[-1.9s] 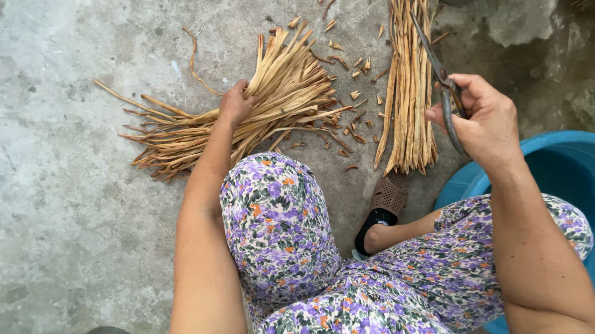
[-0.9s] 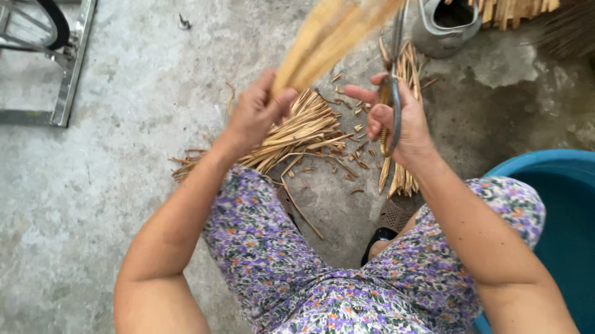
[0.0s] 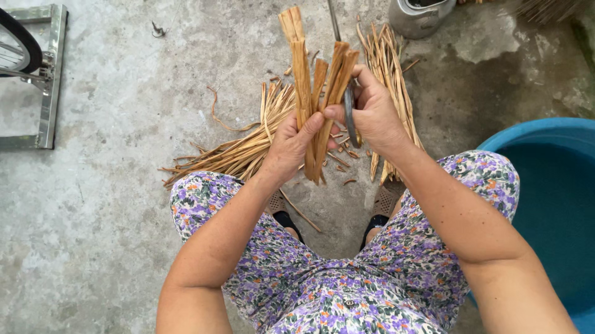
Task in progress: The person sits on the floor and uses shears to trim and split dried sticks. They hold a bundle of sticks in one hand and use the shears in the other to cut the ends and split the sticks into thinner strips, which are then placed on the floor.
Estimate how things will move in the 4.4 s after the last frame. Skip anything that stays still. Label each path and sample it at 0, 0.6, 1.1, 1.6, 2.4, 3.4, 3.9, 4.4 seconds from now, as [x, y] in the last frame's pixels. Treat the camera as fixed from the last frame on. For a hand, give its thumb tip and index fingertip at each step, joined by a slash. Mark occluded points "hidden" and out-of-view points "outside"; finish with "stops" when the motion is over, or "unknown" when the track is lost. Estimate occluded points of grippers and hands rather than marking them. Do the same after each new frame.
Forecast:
metal shears: [346, 82] [372, 71] [360, 80] [327, 108] [323, 109] [347, 89] [360, 80] [375, 81]
bundle of dried sticks: [316, 97] [309, 103] [301, 105] [282, 103] [281, 102] [305, 111] [314, 116] [306, 121]
left hand: [317, 115]/[328, 112] [318, 114]/[327, 108] [317, 112]/[315, 106] [293, 99]/[289, 90] [296, 97]/[294, 90] [312, 114]/[329, 118] [322, 122]/[339, 130] [314, 115]/[323, 106]
right hand: [328, 106]/[338, 69] [337, 98]/[349, 74] [328, 107]/[342, 79] [311, 140]/[318, 94] [306, 135]/[316, 105] [323, 109]/[334, 85] [333, 98]/[345, 77] [337, 101]/[358, 77]

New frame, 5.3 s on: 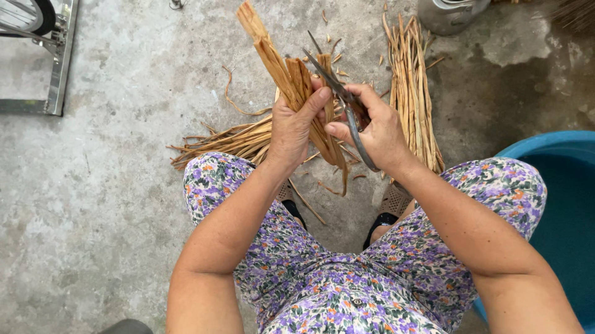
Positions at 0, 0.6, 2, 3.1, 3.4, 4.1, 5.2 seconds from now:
metal shears: [346, 100] [362, 87] [387, 73] [376, 74] [391, 71] [383, 75] [340, 102]
bundle of dried sticks: [302, 97] [303, 99] [326, 104] [346, 104] [332, 109] [319, 109] [297, 101]
left hand: [323, 92]/[318, 87] [324, 92]/[323, 87] [330, 96]/[338, 96] [365, 126]/[352, 96] [349, 117]/[349, 87] [339, 105]/[337, 99] [312, 86]/[313, 85]
right hand: [326, 129]/[343, 92] [334, 115]/[346, 89] [361, 95]/[379, 66] [348, 100]/[369, 70] [357, 96]/[372, 68] [349, 103]/[367, 72] [320, 132]/[339, 96]

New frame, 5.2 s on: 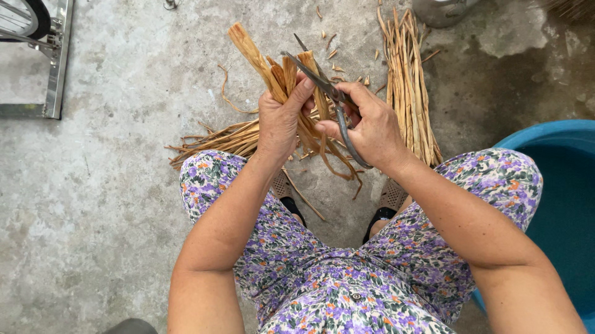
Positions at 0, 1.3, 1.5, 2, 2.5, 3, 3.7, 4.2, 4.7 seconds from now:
metal shears: [336, 97] [393, 64] [387, 67] [386, 66] [354, 85] [338, 100] [370, 77] [354, 84] [324, 136]
bundle of dried sticks: [293, 97] [336, 107] [319, 112] [324, 118] [308, 112] [299, 109] [269, 93] [352, 135] [311, 113]
left hand: [307, 82]/[309, 81] [342, 106]/[343, 86] [331, 95]/[327, 87] [341, 105]/[340, 90] [312, 86]/[312, 83] [305, 82]/[305, 82] [248, 58]/[255, 54] [395, 194]/[392, 167] [277, 72]/[308, 85]
right hand: [317, 128]/[335, 91] [354, 89]/[372, 60] [351, 91]/[370, 60] [351, 90]/[370, 55] [332, 114]/[346, 74] [320, 128]/[331, 91] [343, 84]/[345, 87] [341, 100]/[337, 107] [315, 152]/[319, 126]

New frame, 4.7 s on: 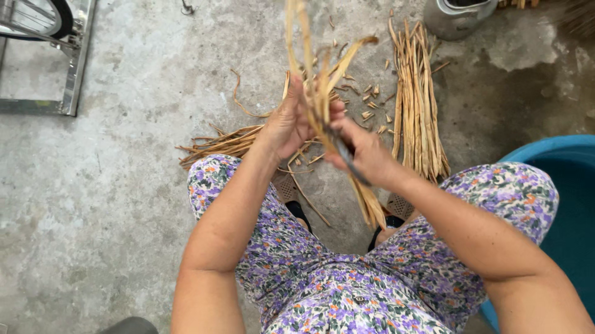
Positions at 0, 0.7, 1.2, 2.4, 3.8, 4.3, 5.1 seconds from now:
metal shears: [337, 144] [326, 187] [380, 112] [374, 114] hidden hidden [378, 97]
bundle of dried sticks: [325, 121] [271, 117] [296, 101] [300, 94] [254, 153] [262, 126] [265, 107]
left hand: [295, 80]/[323, 93] [270, 70]/[284, 61] [308, 103]/[321, 96] [303, 100]/[323, 102] [268, 120]/[259, 142] [276, 105]/[282, 108] [277, 90]/[291, 90]
right hand: [328, 158]/[332, 133] [333, 205]/[323, 178] [372, 144]/[370, 104] [369, 146]/[372, 106] unknown

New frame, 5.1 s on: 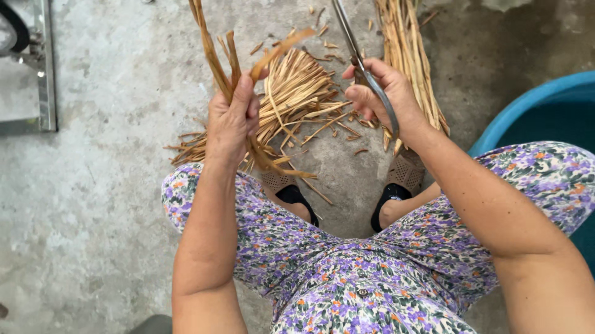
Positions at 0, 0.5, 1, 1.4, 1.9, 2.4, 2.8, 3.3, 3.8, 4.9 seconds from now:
metal shears: [363, 70] [297, 157] [368, 84] [424, 71] [430, 69] [520, 24] [550, 8] [562, 60] [532, 48] [497, 16]
bundle of dried sticks: [240, 97] [234, 104] [352, 67] [411, 79] [402, 74] hidden hidden hidden hidden hidden
pale dried stick: hidden hidden hidden hidden hidden [273, 64] [348, 30] hidden hidden hidden
curved dried stick: hidden hidden hidden hidden hidden hidden hidden hidden [269, 74] [434, 69]
left hand: [246, 78]/[265, 75] [166, 51]/[200, 45] [170, 9]/outside [255, 29]/[251, 13] [257, 47]/[257, 38] [278, 78]/[276, 78] [358, 52]/[357, 48] [359, 84]/[354, 80] [273, 81]/[269, 81] [411, 75]/[419, 58]
right hand: [344, 96]/[345, 77] [281, 171]/[283, 144] [345, 90]/[355, 71] [405, 82]/[418, 77] [414, 76]/[433, 74] [477, 22]/[490, 20] outside [534, 8]/[536, 1] [500, 15]/[504, 6] [462, 33]/outside

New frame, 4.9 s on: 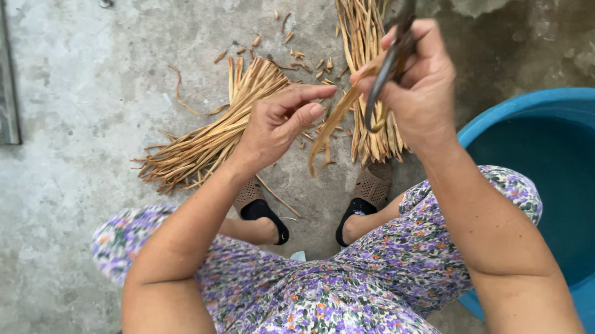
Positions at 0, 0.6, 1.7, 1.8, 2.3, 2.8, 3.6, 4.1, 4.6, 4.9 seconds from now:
metal shears: [392, 60] [315, 118] [297, 97] [312, 91] [324, 79] [322, 76] [324, 75] [303, 66] [279, 71] [273, 68]
curved dried stick: [339, 109] [290, 118] [243, 125] [208, 122] [205, 131] [221, 124] hidden hidden hidden hidden
bundle of dried sticks: hidden hidden hidden hidden hidden [246, 90] [204, 75] [131, 42] [270, 146] [269, 141]
left hand: [319, 114]/[329, 96] [276, 108]/[277, 105] [207, 78]/[214, 80] [174, 55]/[182, 63] [236, 91]/[233, 89] [250, 99]/[248, 93] [213, 85]/[205, 81] [140, 79]/[141, 65] [285, 162]/[291, 156] [286, 153]/[294, 136]
right hand: [362, 76]/[392, 43] [311, 165]/[327, 105] [282, 125]/[291, 91] [294, 109]/[302, 83] [312, 94]/[316, 79] [313, 99]/[318, 79] [313, 98]/[317, 79] [273, 121]/[289, 61] [255, 136]/[262, 75] [250, 125]/[257, 70]

